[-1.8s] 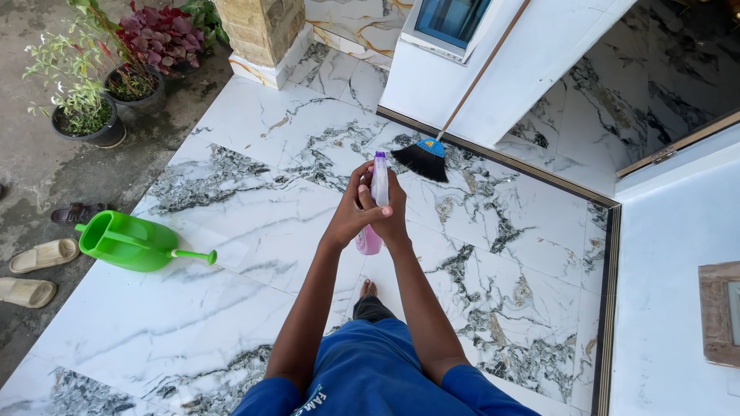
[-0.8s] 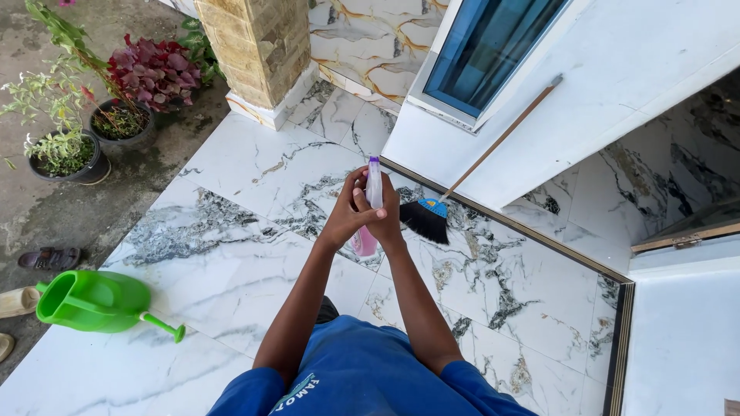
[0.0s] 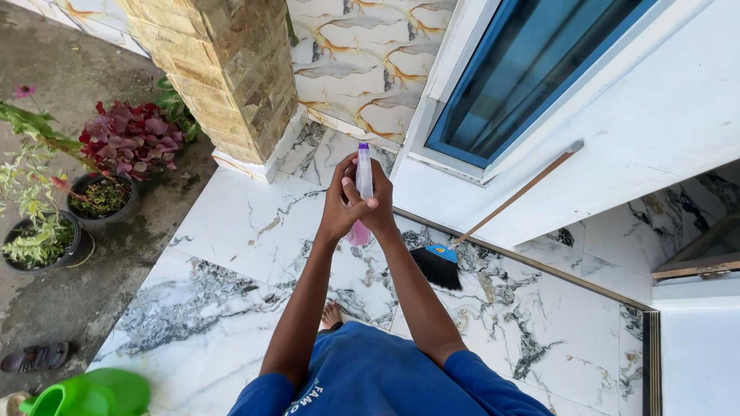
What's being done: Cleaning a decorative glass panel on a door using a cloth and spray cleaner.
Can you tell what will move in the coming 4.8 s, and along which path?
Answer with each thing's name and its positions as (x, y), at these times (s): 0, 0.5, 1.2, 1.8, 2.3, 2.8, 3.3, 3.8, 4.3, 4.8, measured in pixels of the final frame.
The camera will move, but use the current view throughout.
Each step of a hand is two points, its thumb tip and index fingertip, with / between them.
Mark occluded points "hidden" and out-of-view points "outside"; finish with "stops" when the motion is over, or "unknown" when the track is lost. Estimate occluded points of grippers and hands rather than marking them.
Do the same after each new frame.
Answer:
spray bottle with pink liquid and purple nozzle: (362, 196) (358, 121) (366, 17) outside outside outside outside outside outside outside
left hand: (377, 201)/(358, 154) (375, 123)/(358, 84) (373, 17)/outside outside outside outside outside outside outside outside
right hand: (344, 179)/(355, 159) (345, 102)/(355, 94) outside outside outside outside outside outside outside outside

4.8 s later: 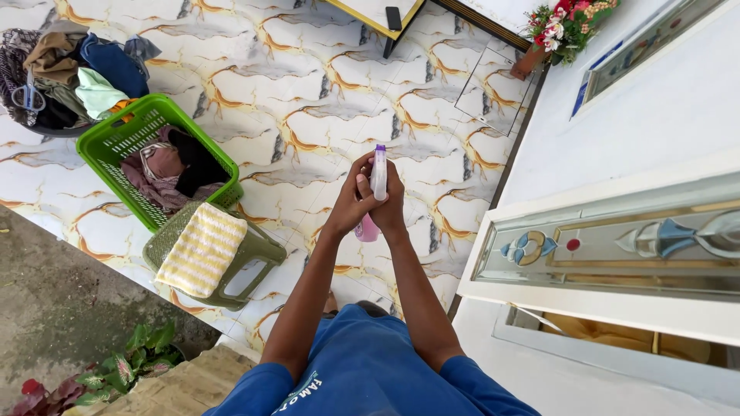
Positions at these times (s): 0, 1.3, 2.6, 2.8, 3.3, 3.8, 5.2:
spray bottle with pink liquid and purple nozzle: (375, 195) (332, 63) (85, 211) (76, 214) (62, 165) (48, 152) (140, 226)
left hand: (385, 198)/(375, 153) (348, 45)/(315, 13) (76, 205)/(15, 193) (59, 210)/(2, 195) (25, 159)/outside (14, 141)/outside (131, 226)/(111, 218)
right hand: (359, 175)/(370, 160) (312, 35)/(315, 20) (41, 222)/(13, 186) (33, 224)/(11, 189) (47, 161)/(4, 137) (20, 121)/outside (131, 224)/(111, 215)

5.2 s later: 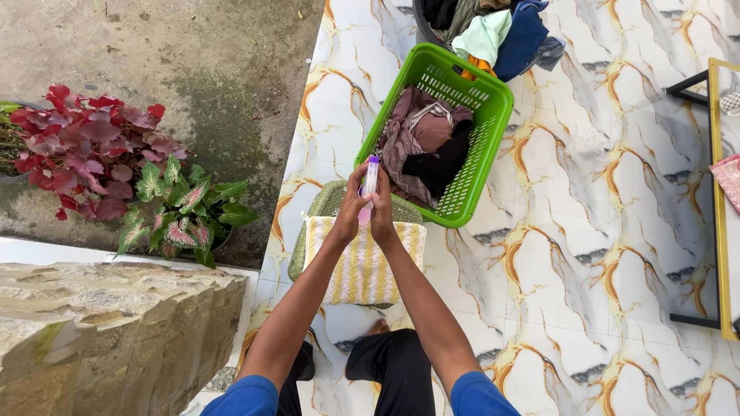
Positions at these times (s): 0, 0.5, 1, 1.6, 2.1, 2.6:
spray bottle with pink liquid and purple nozzle: (368, 192) (371, 197) (373, 210) stops
left hand: (370, 199)/(369, 163) (373, 195)/(361, 152) (429, 165)/(399, 60) (551, 291)/(502, 135) (425, 287)/(390, 202) (335, 297)/(329, 267)
right hand: (373, 196)/(374, 161) (387, 184)/(399, 152) (523, 143)/(544, 63) (718, 270)/(735, 148) (557, 280)/(577, 216) (408, 279)/(418, 257)

